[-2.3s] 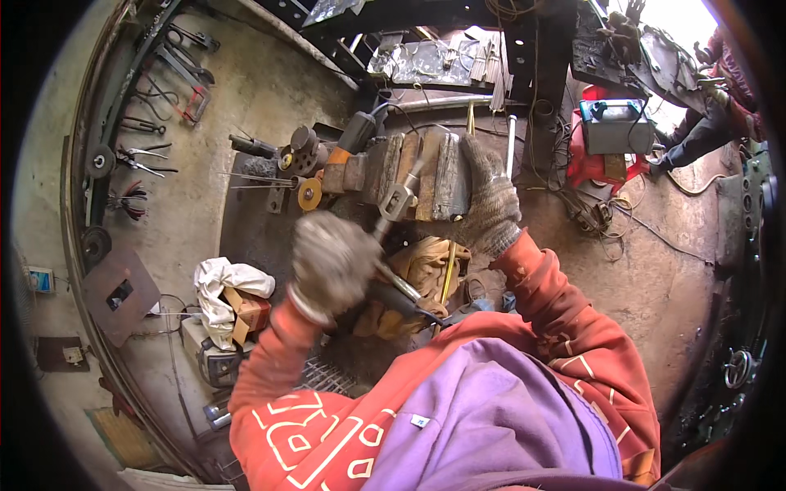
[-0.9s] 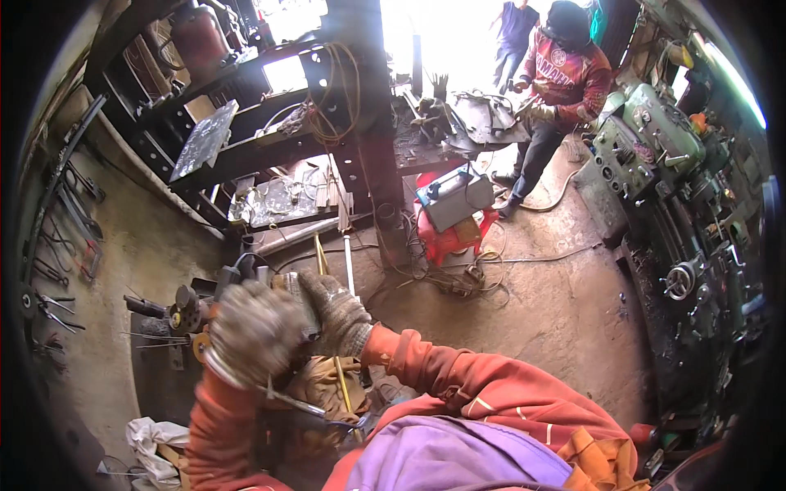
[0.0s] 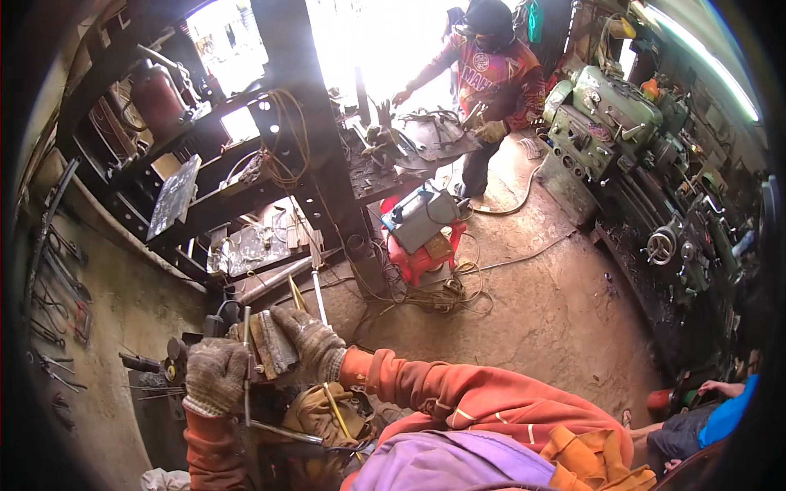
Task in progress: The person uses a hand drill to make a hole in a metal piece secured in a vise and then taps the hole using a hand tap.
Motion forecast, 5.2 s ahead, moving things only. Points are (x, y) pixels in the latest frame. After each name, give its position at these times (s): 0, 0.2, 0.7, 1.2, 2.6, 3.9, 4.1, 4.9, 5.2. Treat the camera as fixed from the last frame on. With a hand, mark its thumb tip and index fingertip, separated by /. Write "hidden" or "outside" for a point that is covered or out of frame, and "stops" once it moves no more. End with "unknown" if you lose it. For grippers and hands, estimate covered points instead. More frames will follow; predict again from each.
steel tap wrench: (247, 366) (243, 361) (243, 364) (243, 368) (274, 383) (250, 373) (252, 369) (257, 381) (274, 366)
left hand: (245, 357)/(243, 362) (241, 380)/(243, 390) (269, 372)/(265, 363) (245, 401)/(241, 392) (268, 375)/(264, 363) (240, 356)/(239, 327) (252, 403)/(244, 391) (249, 370)/(237, 329) (263, 373)/(260, 339)
right hand: (282, 378)/(275, 304) (283, 377)/(276, 303) (279, 377)/(274, 302) (280, 379)/(276, 307) (250, 396)/(234, 371) (285, 395)/(273, 385) (280, 391)/(267, 381) stops

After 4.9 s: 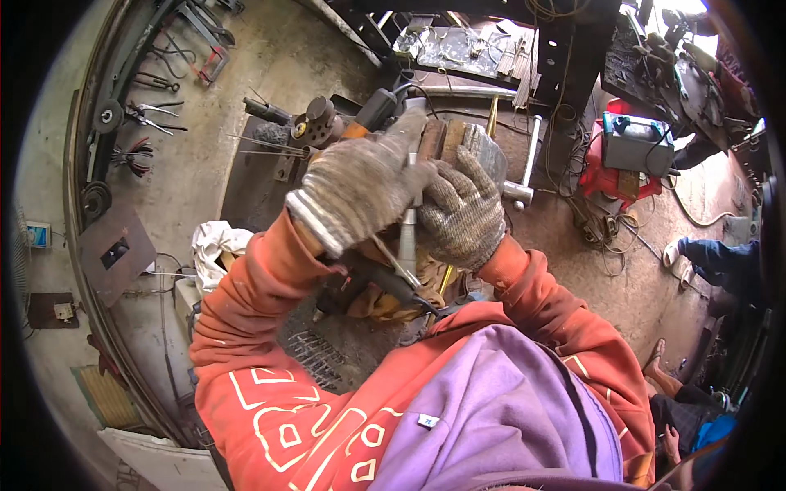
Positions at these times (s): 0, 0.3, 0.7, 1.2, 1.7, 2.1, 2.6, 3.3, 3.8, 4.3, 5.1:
steel tap wrench: (411, 203) (448, 200) (414, 206) (451, 200) (412, 191) (424, 163) (428, 180) (412, 214) (412, 185) (391, 179) (410, 201)
left hand: (410, 184)/(426, 128) (427, 199)/(453, 159) (413, 179)/(444, 141) (429, 200)/(452, 149) (394, 191)/(435, 159) (416, 195)/(423, 135) (414, 203)/(456, 162) (407, 216)/(419, 206) (432, 249)/(426, 220) (417, 200)/(386, 177) (391, 213)/(405, 179)
right hand: (422, 225)/(416, 199) (424, 221)/(416, 196) (423, 214)/(419, 195) (423, 222)/(413, 193) (421, 220)/(413, 197) (410, 227)/(406, 196) (379, 208)/(383, 170) (389, 176)/(386, 156) (417, 185)/(407, 165) (429, 198)/(413, 174) (443, 182)/(409, 170)

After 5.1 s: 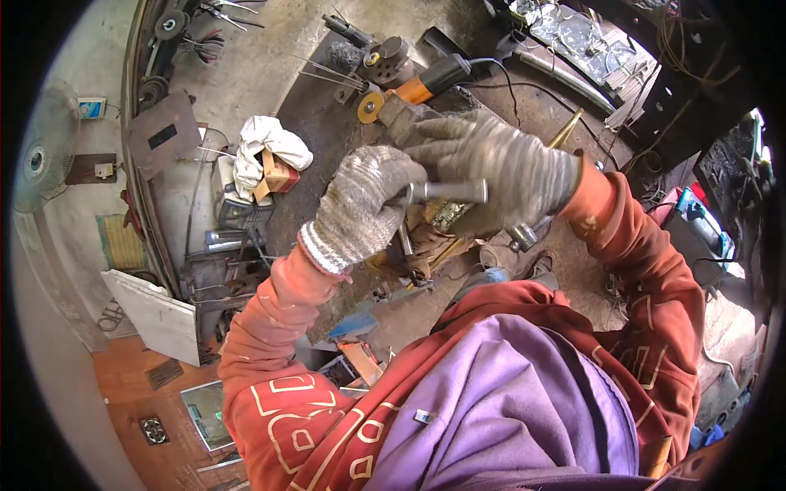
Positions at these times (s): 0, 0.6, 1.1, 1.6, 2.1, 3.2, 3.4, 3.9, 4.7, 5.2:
steel tap wrench: (418, 193) (400, 221) (434, 208) (363, 185) (365, 250) (352, 269) stops
long brass rod workpiece: (442, 255) (442, 255) (442, 255) (442, 255) (442, 255) (509, 186) (492, 210) (474, 221) (465, 300) (455, 313)
steel vise handle: (572, 197) (572, 197) (572, 197) (572, 197) (572, 197) (528, 235) (540, 237) (539, 239) (554, 219) (554, 219)
left hand: (395, 196)/(418, 174) (387, 173)/(416, 133) (424, 198)/(426, 182) (379, 147)/(381, 165) (369, 268)/(354, 264) (521, 213)/(514, 196) (498, 219)/(496, 212) (489, 222)/(484, 228) (462, 294)/(463, 308) (493, 315)/(494, 308)
right hand: (452, 193)/(423, 168) (449, 218)/(473, 152) (453, 205)/(483, 146) (453, 211)/(479, 149) (597, 186)/(627, 165) (465, 272)/(474, 251) (493, 268)/(497, 249) (515, 268)/(521, 257) (507, 294)/(515, 288) (457, 330)/(456, 318)

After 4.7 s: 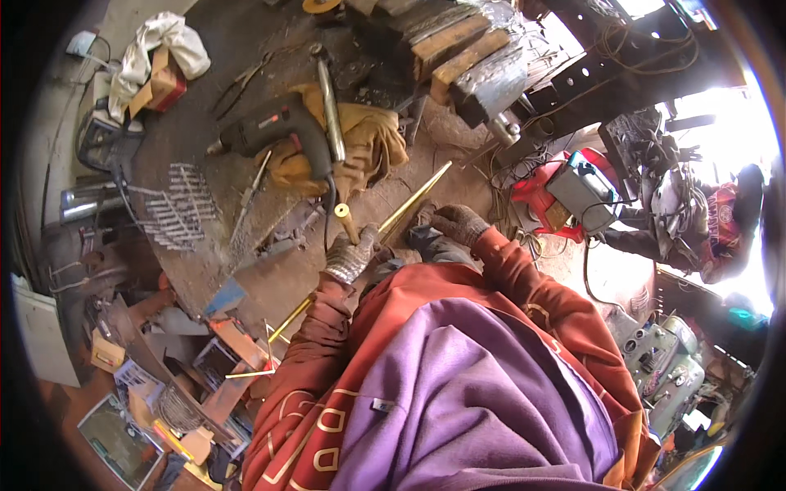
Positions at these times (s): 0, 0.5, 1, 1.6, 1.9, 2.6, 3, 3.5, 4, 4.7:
long brass rod workpiece: (375, 236) (366, 251) (456, 238) (478, 220) (474, 207) (430, 206) (428, 213) (425, 218) (462, 193) (458, 216)
left hand: (376, 226)/(373, 245) (412, 247)/(408, 242) (373, 229)/(360, 213) (423, 241)/(431, 208) (453, 235)/(447, 184) (435, 219)/(422, 217) (434, 219)/(425, 216) (431, 229)/(422, 223) (465, 203)/(455, 204) (494, 221)/(490, 221)
right hand: (429, 221)/(431, 218) (390, 260)/(383, 248) (470, 228)/(471, 234) (519, 183)/(507, 188) (506, 161)/(488, 176) (474, 166)/(459, 171) (472, 179)/(462, 180) (468, 175)/(456, 186) (464, 212)/(466, 187) (516, 166)/(501, 175)

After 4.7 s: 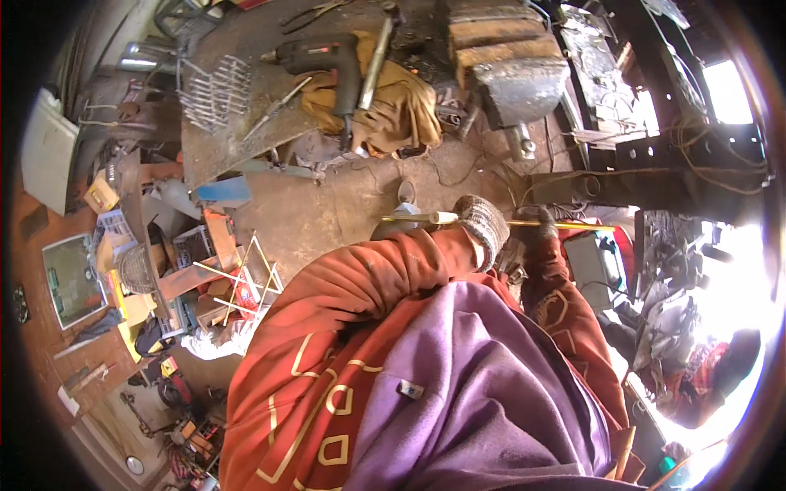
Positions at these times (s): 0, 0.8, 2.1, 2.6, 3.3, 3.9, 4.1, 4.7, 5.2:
long brass rod workpiece: (461, 220) (463, 207) (443, 119) (457, 95) (483, 84) (492, 80) (495, 77) (490, 80) (490, 85)
steel vise handle: (522, 145) (522, 145) (503, 167) (569, 125) (477, 32) (555, 151) (499, 161) (510, 121) (523, 54)
left hand: (485, 238)/(483, 236) (499, 245)/(495, 237) (439, 130)/(442, 116) (442, 100)/(448, 93) (462, 90)/(465, 90) (470, 88)/(467, 93) (471, 88)/(467, 92) (463, 102)/(468, 96) (453, 111)/(466, 102)
right hand: (542, 205)/(524, 206) (485, 201)/(481, 204) (511, 173)/(504, 169) (622, 144)/(629, 134) (410, 193)/(420, 173) (587, 162)/(591, 156) (461, 175)/(462, 164) (574, 149)/(521, 87) (563, 98)/(567, 51)

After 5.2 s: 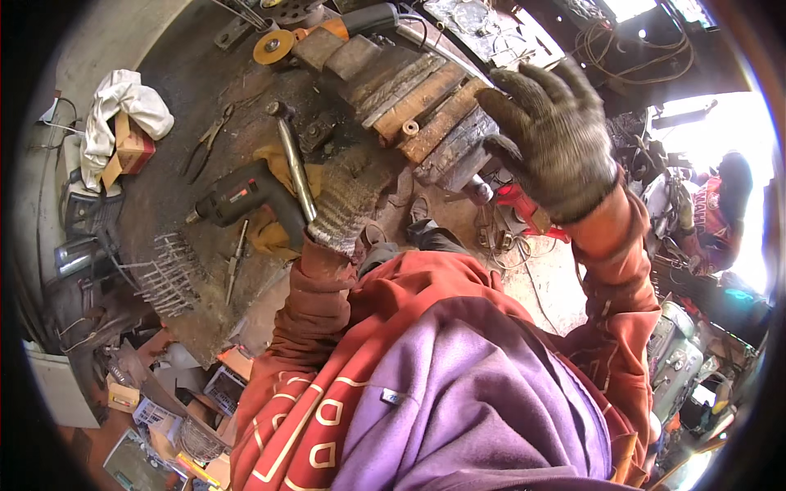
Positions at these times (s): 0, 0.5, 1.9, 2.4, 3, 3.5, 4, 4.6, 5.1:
long brass rod workpiece: (408, 133) (433, 138) (365, 207) stops
steel vise handle: (479, 187) hidden (461, 211) (429, 232) stops
dark Bosch power drill: (249, 194) (249, 194) (249, 194) (264, 178) (235, 221) (236, 300) (259, 307) (513, 232) (624, 244)
mustard-yellow cloth: (282, 190) (282, 190) (282, 190) (282, 190) (282, 190) (282, 190) (282, 190) (319, 202) (294, 206)
left hand: (391, 182)/(397, 166) (411, 165)/(401, 171) (256, 222)/(234, 203) (255, 208)/(230, 153) (222, 244)/(204, 191) (229, 321)/(201, 277) (257, 306)/(186, 295) (264, 176)/(259, 162) (234, 160)/(244, 127)
right hand: (498, 137)/(486, 90) (460, 207)/(457, 189) (421, 226)/(423, 222) (386, 261)/(386, 240) (317, 285)/(314, 244) (278, 336)/(273, 323) (303, 354)/(290, 322) (491, 331)/(513, 268) (574, 355)/(591, 298)

